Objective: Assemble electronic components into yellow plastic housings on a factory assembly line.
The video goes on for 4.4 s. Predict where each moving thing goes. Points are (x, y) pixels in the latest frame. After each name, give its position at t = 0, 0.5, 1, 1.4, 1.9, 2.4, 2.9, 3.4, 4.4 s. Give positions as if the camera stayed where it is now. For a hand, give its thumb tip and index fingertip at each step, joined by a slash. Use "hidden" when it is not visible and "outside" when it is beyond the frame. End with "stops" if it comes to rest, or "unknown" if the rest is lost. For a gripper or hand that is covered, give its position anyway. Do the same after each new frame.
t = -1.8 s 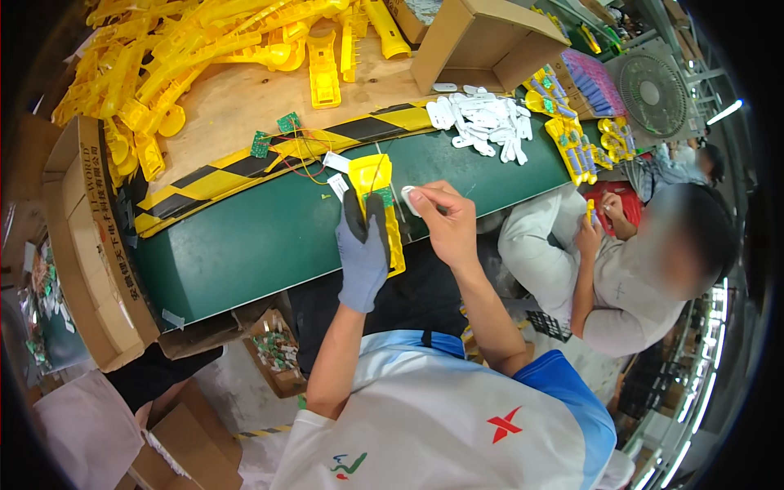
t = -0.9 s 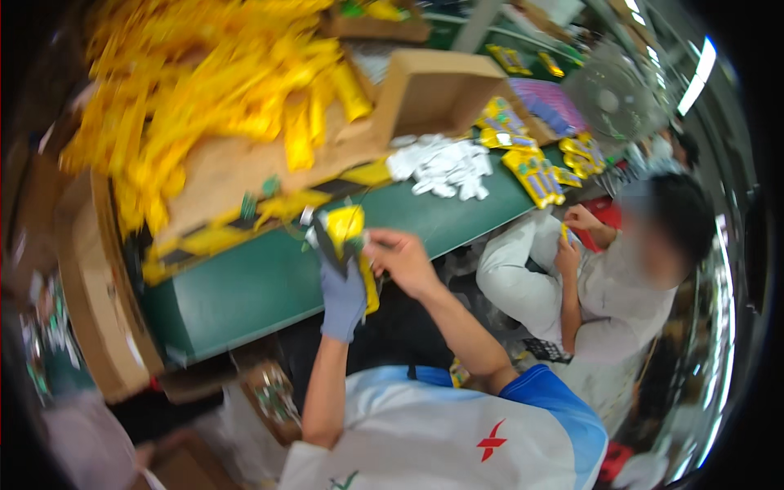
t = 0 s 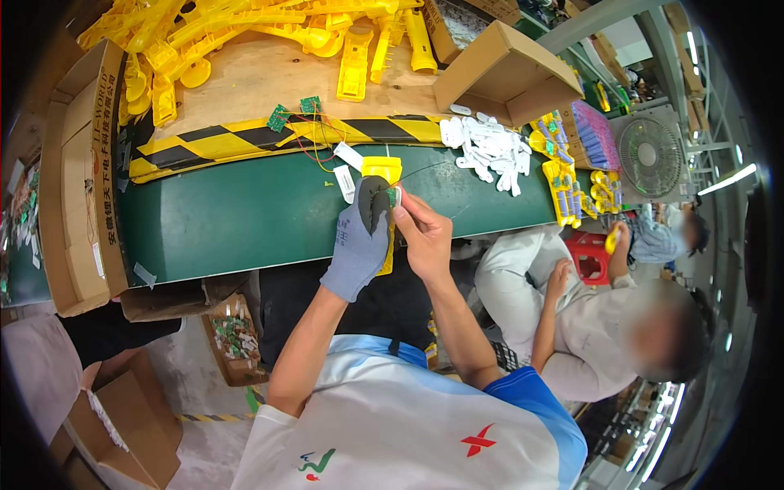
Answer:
yellow plastic housing with circuit board: (385, 211) (393, 210) (400, 211) (454, 223) (520, 234) (497, 217) (545, 187) (555, 193) hidden
small white oval plastic piece: (398, 196) (397, 201) (392, 200) (396, 204) (467, 211) (476, 206) hidden hidden hidden
green circuit board with wires and white tab: (310, 105) (310, 105) (310, 105) (310, 105) (310, 105) (310, 105) (310, 105) (310, 105) (466, 174)
left hand: (385, 206)/(382, 191) (384, 209)/(383, 194) (387, 204)/(381, 192) (381, 201)/(363, 171) (465, 205)/(455, 184) (467, 208)/(454, 177) (364, 222)/(359, 186) (307, 208)/(288, 167) (323, 158)/(311, 102)
right hand: (395, 212)/(395, 186) (396, 216)/(396, 191) (393, 217)/(392, 191) (399, 236)/(408, 193) (456, 258)/(466, 228) (460, 260)/(479, 237) (539, 210)/(554, 209) (369, 144)/(367, 125) (460, 194)/(465, 176)

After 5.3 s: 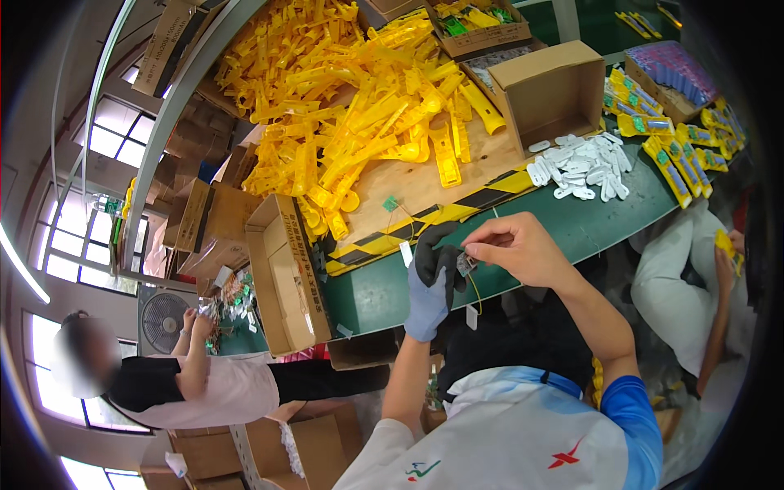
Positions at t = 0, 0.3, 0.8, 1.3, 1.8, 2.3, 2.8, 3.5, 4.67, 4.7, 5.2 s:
green circuit board with wires and white tab: (466, 261) (481, 253) (476, 248) (483, 238) (486, 224) (472, 244) (477, 254) (492, 276) (464, 258) stops
yellow plastic housing: (445, 156) (445, 156) (445, 156) (445, 156) (445, 156) (445, 156) (445, 156) (422, 233) (465, 269) stops
left hand: (453, 249)/(449, 227) (464, 269)/(462, 248) (460, 255)/(460, 244) (465, 253)/(465, 240) (486, 298)/(482, 279) (460, 257)/(466, 250) (425, 238)/(443, 222) (460, 245)/(448, 231) (446, 266)/(458, 246) stops
right hand: (471, 252)/(466, 246) (483, 240)/(482, 249) (492, 252)/(488, 242) (500, 245)/(499, 237) (501, 234)/(505, 228) (491, 252)/(493, 245) (495, 262)/(496, 254) (505, 282)/(506, 274) (479, 252)/(478, 247) stops

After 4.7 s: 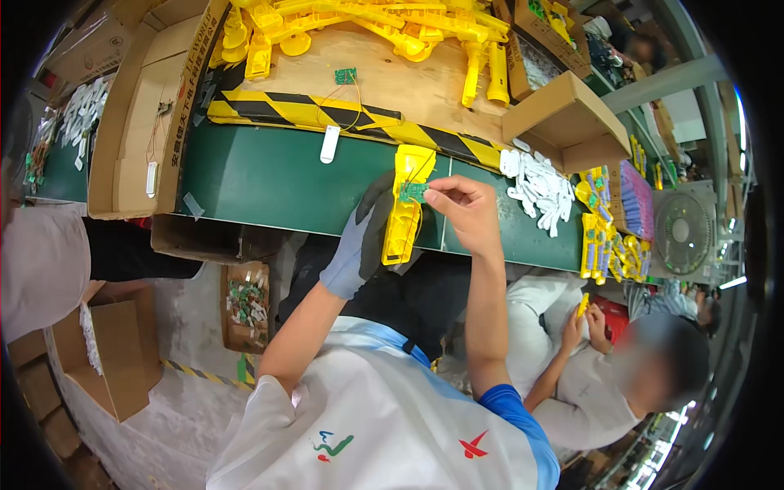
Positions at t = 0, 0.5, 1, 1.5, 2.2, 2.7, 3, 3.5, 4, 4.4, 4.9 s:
green circuit board with wires and white tab: (414, 192) (413, 193) (402, 194) (399, 189) (398, 179) (394, 185) (399, 184) (392, 180) (385, 180) (381, 181) (401, 187)
small white oval plastic piece: hidden hidden hidden hidden hidden hidden (508, 153) (504, 154) (501, 157) (447, 165) (432, 207)
left hand: (388, 189)/(402, 174) (388, 189)/(405, 180) (396, 197)/(397, 192) (394, 189)/(396, 186) (388, 176)/(391, 174) (405, 184)/(400, 179) (404, 182)/(402, 179) (397, 180)/(397, 177) (390, 178)/(391, 174) (384, 181)/(385, 173) (390, 190)/(382, 171)
right hand: (428, 195)/(427, 188) (428, 196)/(428, 189) (416, 197)/(418, 197) (425, 205)/(420, 200) (417, 272)/(418, 267) (512, 189)/(519, 184) (503, 163)/(509, 161) (502, 165)/(512, 161) (502, 166)/(512, 165) (453, 178)/(457, 173) (425, 208)/(427, 204)

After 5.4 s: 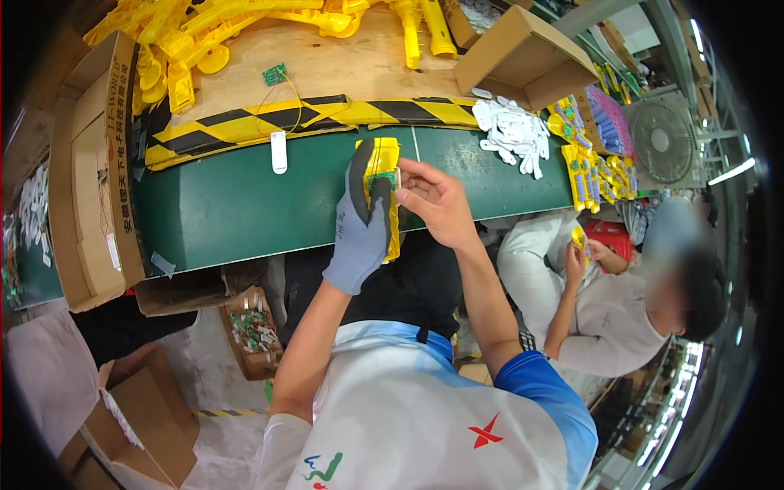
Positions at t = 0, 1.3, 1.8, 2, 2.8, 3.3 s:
green circuit board with wires and white tab: (383, 181) (362, 187) (532, 167) (577, 169) (573, 126) hidden
yellow plastic housing: (385, 200) (413, 182) (568, 172) (591, 176) (580, 138) (605, 152)
small white oval plastic piece: (398, 179) (386, 183) (545, 168) hidden hidden hidden
green circuit board with wires and white tab: (274, 75) (274, 75) (274, 75) (274, 75) (274, 75) (318, 172)
left hand: (380, 188)/(367, 158) (369, 191)/(347, 166) (422, 205)/(416, 155) (289, 176)/(259, 140) (292, 164)/(263, 134) (287, 159)/(263, 124)
right hand: (396, 196)/(393, 167) (397, 228)/(401, 175) (518, 207)/(538, 186) (559, 194)/(579, 187) (576, 159)/(590, 158) (396, 190)/(413, 134)

